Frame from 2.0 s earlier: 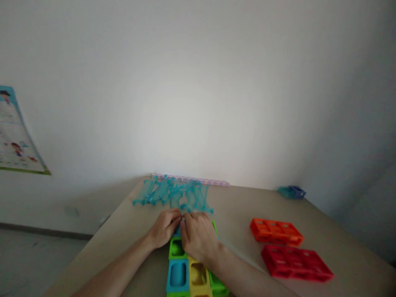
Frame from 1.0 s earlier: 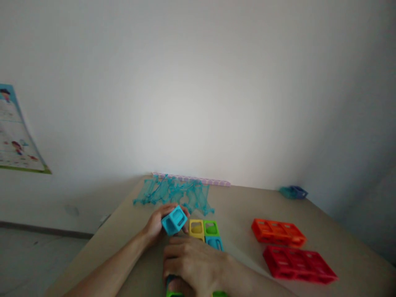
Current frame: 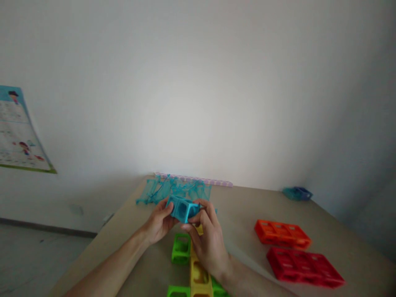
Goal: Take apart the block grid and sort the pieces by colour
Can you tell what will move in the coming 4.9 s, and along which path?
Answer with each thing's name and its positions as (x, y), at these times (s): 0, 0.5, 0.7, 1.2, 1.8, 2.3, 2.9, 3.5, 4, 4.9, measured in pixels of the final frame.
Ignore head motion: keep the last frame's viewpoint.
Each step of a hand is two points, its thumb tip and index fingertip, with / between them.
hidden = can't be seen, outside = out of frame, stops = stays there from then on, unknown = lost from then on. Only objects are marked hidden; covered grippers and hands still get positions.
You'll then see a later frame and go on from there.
light blue cube block: (173, 205) (172, 204) (173, 203) (177, 208) (176, 206) (182, 215) (180, 213) (180, 212) (182, 211) (183, 214)
light blue cube block: (185, 210) (188, 210) (188, 209) (191, 216) (190, 213) (197, 225) (194, 221) (194, 220) (195, 223) (199, 222)
light blue cube block: (217, 246) (217, 246) (217, 246) (217, 246) (217, 246) (206, 245) (207, 243) (218, 229) (212, 242) (216, 231)
left hand: (174, 202)/(178, 200) (176, 211)/(178, 199) (178, 212)/(177, 200) (181, 218)/(180, 204) (183, 218)/(182, 204) (189, 227)/(191, 208) (186, 221)/(186, 213) (185, 222)/(186, 213) (185, 227)/(187, 214) (187, 231)/(189, 223)
right hand: (188, 224)/(191, 225) (192, 217)/(196, 199) (193, 212)/(195, 197) (191, 211)/(194, 194) (199, 207)/(203, 197) (199, 241)/(212, 266) (209, 241)/(220, 263) (221, 223)/(220, 241) (216, 243)/(214, 252) (202, 237)/(206, 218)

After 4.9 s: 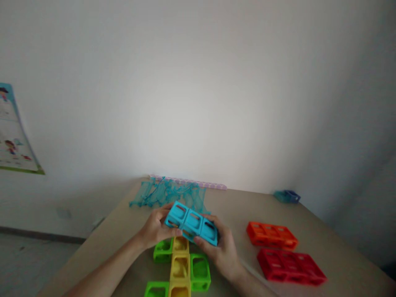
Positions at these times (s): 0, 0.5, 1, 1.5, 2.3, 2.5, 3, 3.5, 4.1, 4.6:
light blue cube block: (177, 215) (208, 204) (248, 211) (248, 211) (254, 224) stops
light blue cube block: (192, 224) (223, 207) (258, 211) (261, 212) (268, 224) stops
light blue cube block: (209, 232) (235, 212) (270, 213) (273, 215) (283, 226) stops
lime green cube block: (199, 230) (199, 230) (199, 230) (199, 230) (199, 230) (199, 230) (198, 232) (197, 228) (199, 217) (178, 214)
row of orange blocks: (272, 235) (272, 235) (272, 235) (269, 239) (278, 257) (277, 255) (287, 254) stops
row of red blocks: (291, 266) (291, 266) (291, 266) (288, 272) outside outside (311, 288) stops
left hand: (181, 232)/(183, 225) (174, 224)/(183, 216) (172, 221)/(180, 213) (171, 221)/(179, 213) (171, 220)/(179, 213) (171, 219)/(179, 213) (177, 219)/(179, 220) (179, 224)/(183, 222) (180, 227)/(184, 209) (178, 224)/(178, 209)
right hand: (196, 238)/(199, 219) (228, 216)/(227, 201) (270, 218)/(259, 204) (252, 223)/(250, 209) (263, 236)/(256, 220) (265, 235)/(258, 220) (196, 232)/(190, 221) (191, 231)/(191, 217) (195, 225)/(198, 209) (196, 283)/(198, 252)

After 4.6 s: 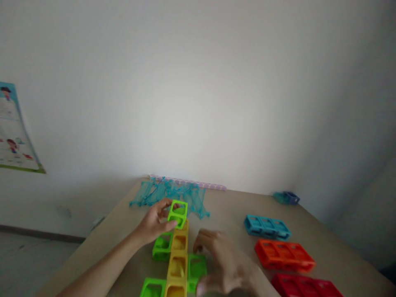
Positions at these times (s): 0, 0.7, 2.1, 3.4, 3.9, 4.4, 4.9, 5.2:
lime green cube block: (178, 214) (179, 219) (176, 221) (177, 221) (163, 207) (168, 225) (166, 208) (159, 206)
lime green cube block: (197, 271) (206, 224) (193, 224) (192, 225) (179, 201) (180, 211) (165, 192) (156, 190)
lime green cube block: (153, 289) (153, 289) (153, 289) (143, 287) (190, 229) (191, 225) (179, 190) (169, 186)
lime green cube block: (163, 247) (163, 247) (163, 247) (163, 247) (163, 247) (163, 247) (163, 247) (165, 238)
left hand: (177, 224)/(177, 209) (180, 234)/(176, 214) (179, 233)/(176, 217) (186, 234)/(179, 217) (174, 210)/(172, 195) (172, 225)/(178, 204) (170, 203)/(171, 201) (160, 195)/(164, 194)
right hand: (195, 282)/(196, 252) (206, 216)/(206, 210) (202, 232)/(195, 213) outside/(148, 296) (195, 246)/(196, 237) (198, 232)/(198, 222) (167, 252)/(172, 226) (166, 249)/(167, 237)

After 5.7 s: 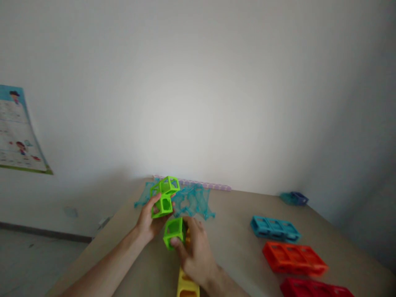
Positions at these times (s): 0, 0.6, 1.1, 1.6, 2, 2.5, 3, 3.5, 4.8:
lime green cube block: (163, 206) (178, 223) (176, 220) (175, 224) (174, 226) (174, 227) (175, 228) (198, 211) (268, 207)
lime green cube block: (157, 191) (171, 205) (169, 202) (174, 204) (174, 205) (174, 207) (174, 207) (192, 196) (268, 198)
lime green cube block: (170, 186) (186, 198) (184, 196) (190, 203) (190, 204) (191, 207) (190, 207) (206, 188) (278, 202)
lime green cube block: (175, 233) (197, 219) (193, 215) (192, 223) (191, 225) (191, 228) (192, 229) (212, 204) (281, 211)
yellow cube block: (193, 233) (193, 233) (193, 233) (193, 233) (193, 233) (193, 233) (193, 233) (193, 233) (189, 219)
yellow cube block: (185, 275) (185, 275) (185, 275) (185, 275) (185, 275) (185, 275) (185, 275) (185, 275) (190, 257)
yellow cube block: (188, 291) (188, 291) (188, 291) (188, 291) (188, 291) (188, 291) (188, 291) (188, 291) (191, 283)
left hand: (163, 195)/(167, 193) (183, 216)/(181, 203) (181, 211)/(181, 201) (183, 216)/(181, 202) (182, 217)/(177, 200) (182, 217)/(178, 197) (180, 214)/(176, 193) (172, 204)/(175, 191) (184, 215)/(185, 217)
right hand: (175, 240)/(178, 225) (190, 218)/(195, 215) (187, 220)/(190, 222) (194, 216)/(198, 201) (195, 215)/(191, 208) (196, 218)/(193, 210) (195, 218)/(194, 213) (212, 191)/(213, 191) (190, 227)/(193, 240)

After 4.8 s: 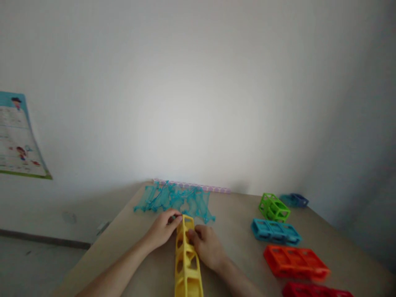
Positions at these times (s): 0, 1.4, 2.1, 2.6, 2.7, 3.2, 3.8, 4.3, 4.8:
yellow cube block: (187, 222) (177, 217) (179, 222) (178, 220) (177, 219) (176, 220) (174, 222) (167, 218) (177, 243)
yellow cube block: (184, 239) (195, 220) (193, 220) (193, 218) (193, 217) (191, 216) (189, 215) (182, 208) (182, 224)
yellow cube block: (188, 261) (196, 242) (196, 240) (195, 238) (194, 237) (193, 234) (194, 234) (194, 227) (197, 226)
yellow cube block: (189, 287) (202, 266) (201, 267) (198, 264) (198, 263) (199, 259) (202, 256) (202, 248) (199, 249)
left hand: (183, 218)/(184, 220) (180, 211)/(188, 217) (182, 220)/(186, 211) (181, 218)/(186, 210) (180, 215)/(185, 208) (181, 230)/(188, 209) (182, 229)/(189, 221) (176, 214)/(175, 205) (184, 241)/(180, 212)
right hand: (190, 230)/(192, 243) (195, 224)/(195, 218) (197, 222)/(192, 221) (195, 225)/(192, 220) (196, 226)/(194, 218) (196, 222)/(197, 217) (195, 222)/(191, 233) (201, 216)/(192, 226) (199, 219)/(190, 223)

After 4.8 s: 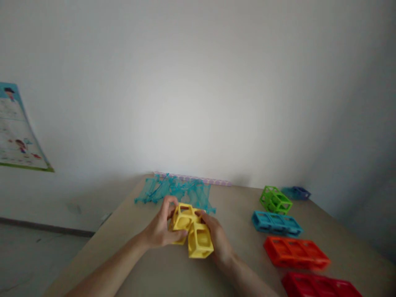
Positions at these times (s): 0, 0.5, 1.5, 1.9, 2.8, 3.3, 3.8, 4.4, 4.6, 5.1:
yellow cube block: (178, 235) (175, 240) (173, 226) (176, 229) (183, 228) (179, 228) (182, 229) (181, 234) (181, 234) (183, 228)
yellow cube block: (183, 216) (179, 221) (168, 207) (170, 209) (173, 214) (172, 211) (173, 214) (174, 217) (174, 217) (189, 208)
yellow cube block: (198, 219) (197, 218) (183, 202) (186, 202) (184, 201) (184, 200) (185, 201) (188, 207) (188, 206) (203, 215)
yellow cube block: (200, 241) (198, 241) (195, 226) (193, 220) (199, 209) (192, 215) (195, 214) (196, 223) (197, 222) (194, 235)
left hand: (185, 233)/(181, 204) (187, 235)/(188, 221) (178, 208)/(177, 199) (178, 205)/(179, 200) (180, 204)/(179, 201) (179, 202)/(179, 201) (180, 204)/(179, 201) (183, 209)/(180, 207) (183, 208)/(180, 206) (188, 215)/(184, 208)
right hand: (200, 212)/(191, 216) (195, 216)/(187, 217) (196, 223)/(193, 204) (193, 226)/(196, 211) (197, 216)/(200, 208) (197, 227)/(194, 207) (200, 223)/(197, 208) (198, 216)/(191, 219) (197, 215)/(194, 219) (197, 215)/(204, 220)

